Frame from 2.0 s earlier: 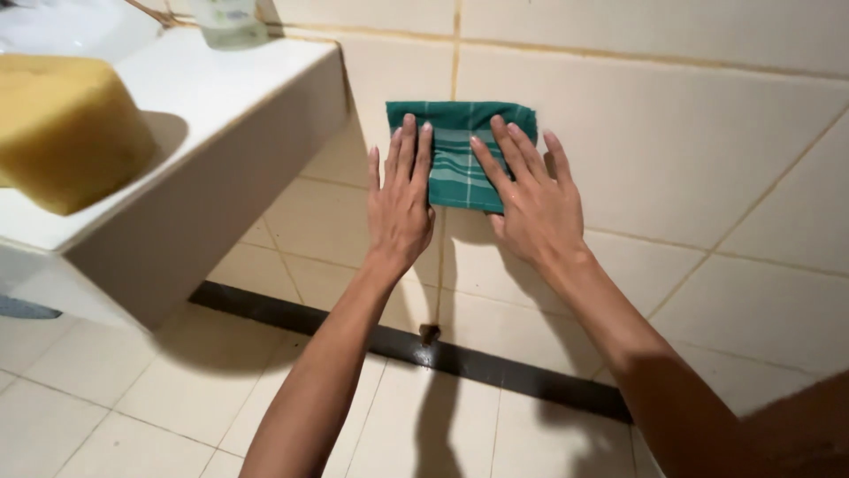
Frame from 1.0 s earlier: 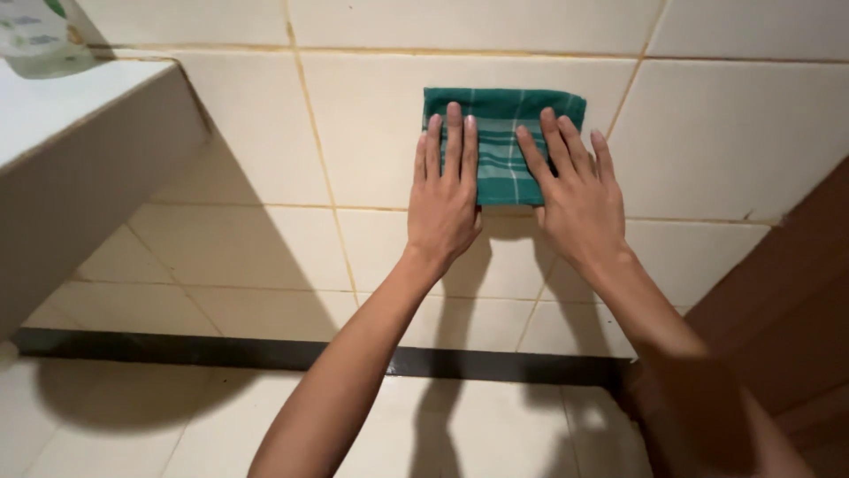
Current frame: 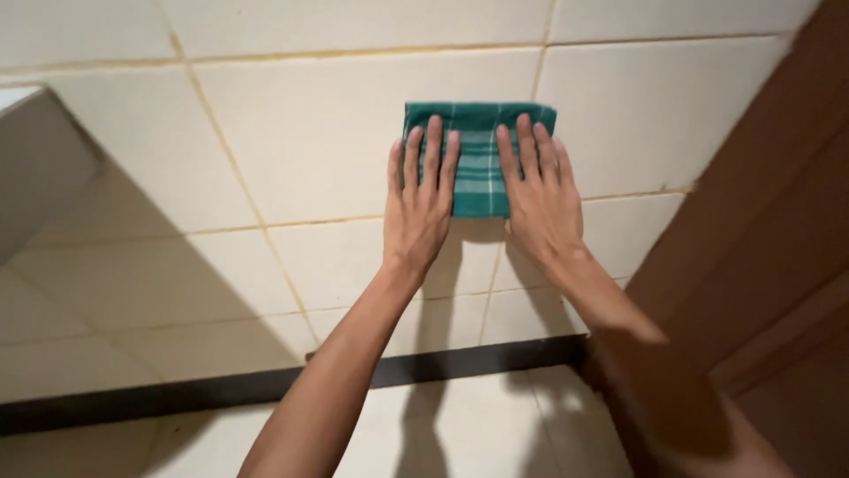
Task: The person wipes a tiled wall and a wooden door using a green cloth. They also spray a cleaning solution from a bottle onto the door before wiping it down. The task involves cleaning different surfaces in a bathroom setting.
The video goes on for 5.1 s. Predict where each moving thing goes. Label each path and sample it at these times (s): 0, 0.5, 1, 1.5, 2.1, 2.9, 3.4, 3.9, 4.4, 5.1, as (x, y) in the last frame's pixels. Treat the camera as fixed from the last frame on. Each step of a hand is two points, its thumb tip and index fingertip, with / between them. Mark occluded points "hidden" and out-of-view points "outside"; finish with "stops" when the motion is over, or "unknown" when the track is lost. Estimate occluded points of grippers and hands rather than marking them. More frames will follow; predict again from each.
green plaid cloth: (479, 158) (559, 146) (517, 161) (466, 148) (451, 124) (460, 130) (456, 128) (455, 134) (459, 127) (459, 113)
left hand: (434, 184)/(449, 131) (519, 173)/(544, 120) (473, 184)/(498, 137) (413, 168)/(440, 121) (400, 143)/(417, 100) (401, 173)/(422, 89) (414, 169)/(416, 95) (410, 175)/(416, 104) (420, 159)/(422, 89) (412, 130)/(420, 91)
right hand: (523, 202)/(505, 129) (583, 189)/(587, 119) (546, 200)/(541, 144) (496, 217)/(484, 124) (504, 173)/(465, 90) (492, 185)/(480, 94) (480, 178)/(480, 93) (473, 173)/(476, 97) (478, 161)/(481, 85) (511, 156)/(474, 76)

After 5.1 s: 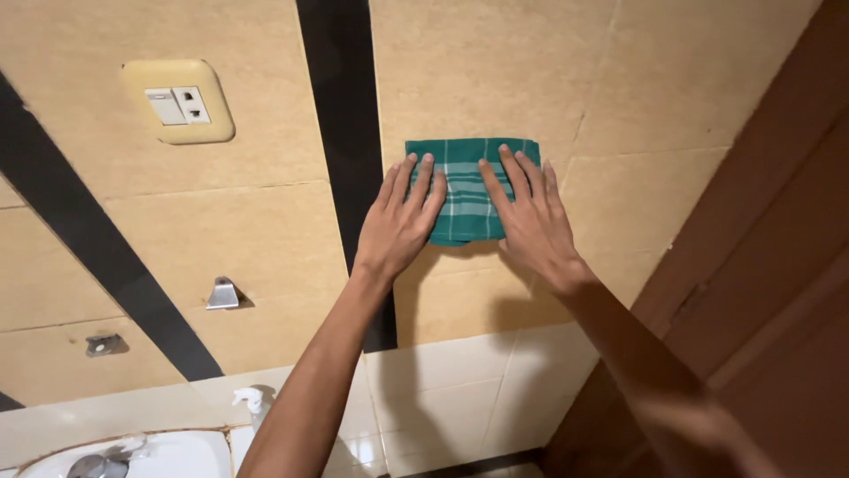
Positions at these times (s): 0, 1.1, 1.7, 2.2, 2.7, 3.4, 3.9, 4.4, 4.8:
green plaid cloth: (470, 190) (473, 215) (518, 223) (583, 196) (617, 199) (569, 191) (443, 246) (303, 370) (236, 445)
left hand: (426, 204)/(437, 171) (406, 244)/(433, 195) (469, 273)/(479, 198) (520, 214)/(548, 158) (548, 190)/(578, 158) (514, 175)/(527, 151) (388, 266)/(394, 222) (217, 418)/(238, 367) outside/(157, 450)
right hand: (513, 228)/(485, 161) (498, 270)/(474, 187) (537, 268)/(523, 194) (577, 239)/(577, 161) (606, 233)/(610, 162) (578, 221)/(569, 157) (459, 277)/(437, 216) (315, 406)/(278, 357) outside/(196, 437)

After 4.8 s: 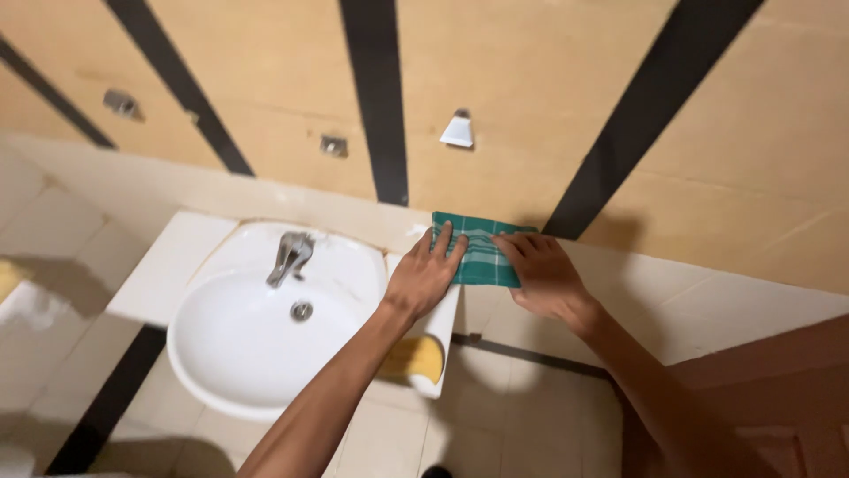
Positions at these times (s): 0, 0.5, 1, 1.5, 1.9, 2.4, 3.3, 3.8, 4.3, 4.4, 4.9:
green plaid cloth: (483, 250) (415, 266) (399, 279) (399, 273) (407, 281) (407, 281) (407, 281) hidden hidden hidden hidden
clear spray bottle with white trigger: (421, 239) (421, 239) (421, 239) (421, 239) (420, 250) (425, 247) (611, 186) (847, 204) outside outside outside
left hand: (442, 267)/(458, 235) (379, 276)/(394, 252) (371, 282)/(377, 264) (389, 274)/(375, 249) (388, 232)/(373, 210) (386, 222)/(380, 204) (618, 183)/(628, 94) outside outside outside outside
right hand: (514, 282)/(498, 237) (429, 277)/(413, 246) (411, 288)/(394, 260) (394, 274)/(396, 242) (384, 212)/(385, 196) (380, 202)/(384, 193) (607, 149)/(658, 91) outside outside outside outside

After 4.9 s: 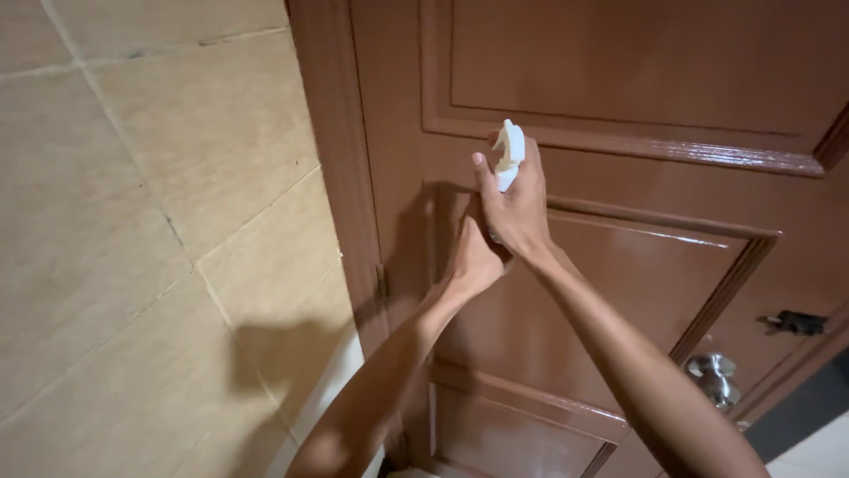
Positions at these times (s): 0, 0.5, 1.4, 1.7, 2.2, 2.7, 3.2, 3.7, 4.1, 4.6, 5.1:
clear spray bottle with white trigger: (500, 212) (524, 224) (627, 267) (693, 285) (829, 324) outside (752, 328) (589, 317) (485, 313) (454, 306) (461, 335)
left hand: (523, 228)/(502, 186) (543, 244)/(523, 200) (651, 288)/(622, 233) (718, 308)/(691, 255) outside/(829, 290) outside (782, 347)/(747, 295) (607, 337)/(580, 289) (512, 326)/(484, 282) (468, 325)/(459, 305) (485, 348)/(464, 309)
right hand: (478, 157)/(497, 137) (498, 158)/(514, 163) (608, 198)/(626, 208) (676, 215)/(696, 217) (822, 242)/(843, 231) outside (741, 253)/(761, 254) (570, 250)/(588, 255) (455, 254)/(472, 249) (421, 243)/(439, 246) (430, 281)/(444, 278)

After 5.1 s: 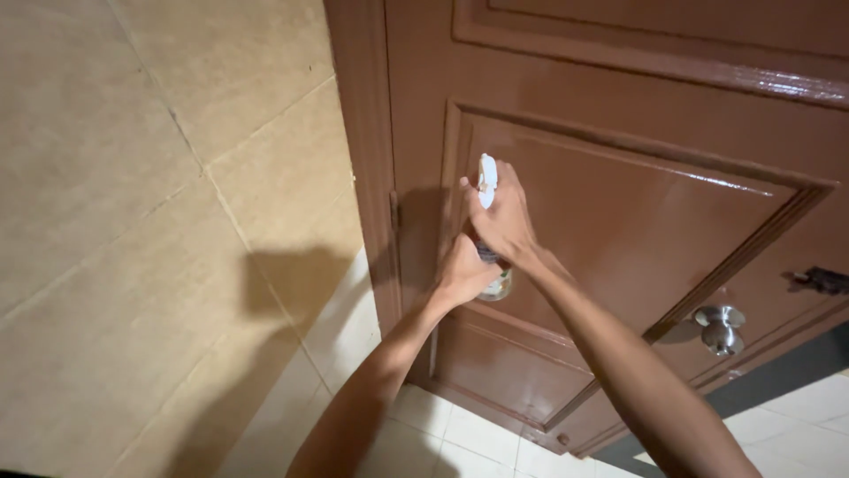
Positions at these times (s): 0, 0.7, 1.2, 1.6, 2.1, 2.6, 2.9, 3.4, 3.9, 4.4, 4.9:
clear spray bottle with white trigger: (490, 243) (474, 279) (529, 295) (591, 319) (689, 356) (808, 414) outside (815, 437) (657, 373) (558, 345) (516, 339)
left hand: (512, 258)/(495, 217) (496, 294)/(488, 265) (555, 311)/(534, 271) (619, 342)/(598, 290) (719, 384)/(697, 328) (837, 448)/(824, 395) outside outside/(829, 409) (680, 401)/(663, 342) (584, 366)/(571, 311) (538, 356)/(521, 310)
right hand: (466, 183)/(480, 182) (450, 224)/(462, 221) (511, 230)/(524, 246) (583, 254)/(594, 254) (686, 285)/(699, 290) (825, 341)/(840, 325) outside (831, 367)/(848, 361) (659, 310)/(666, 307) (553, 280)/(566, 284) (502, 281)/(512, 282)

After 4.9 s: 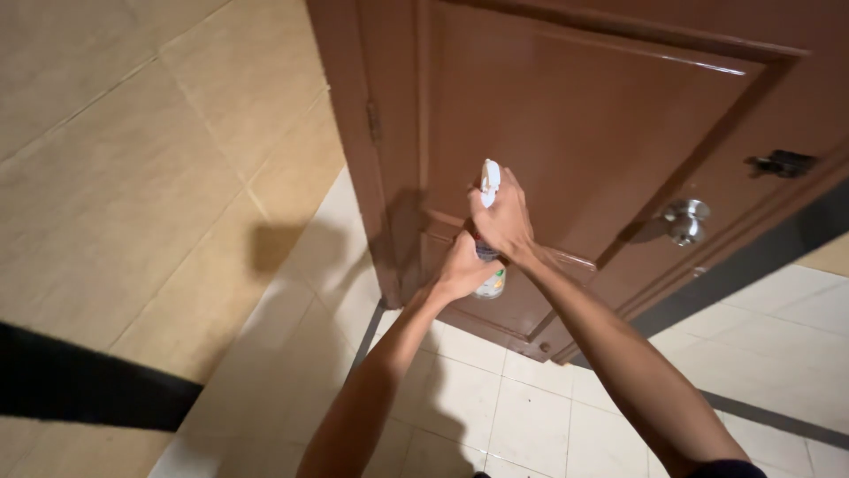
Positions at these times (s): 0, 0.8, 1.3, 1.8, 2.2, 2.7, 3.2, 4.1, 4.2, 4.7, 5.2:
clear spray bottle with white trigger: (488, 246) (451, 254) (460, 252) (474, 264) (488, 268) (533, 283) (594, 314) (763, 368) (773, 375) (745, 383) (706, 386)
left hand: (509, 260)/(492, 219) (469, 267)/(458, 236) (477, 265)/(464, 228) (492, 276)/(480, 240) (503, 282)/(495, 245) (551, 301)/(541, 258) (612, 333)/(602, 291) (789, 392)/(774, 339) (801, 398)/(785, 347) (768, 407)/(746, 361) (723, 404)/(701, 362)
right hand: (473, 190)/(483, 190) (436, 200)/(442, 203) (449, 198)/(456, 197) (464, 210)/(474, 217) (481, 213)/(491, 214) (529, 224)/(542, 229) (598, 254)/(609, 251) (779, 305)/(784, 304) (780, 312)/(784, 318) (755, 328)/(759, 323) (713, 329)/(713, 338)

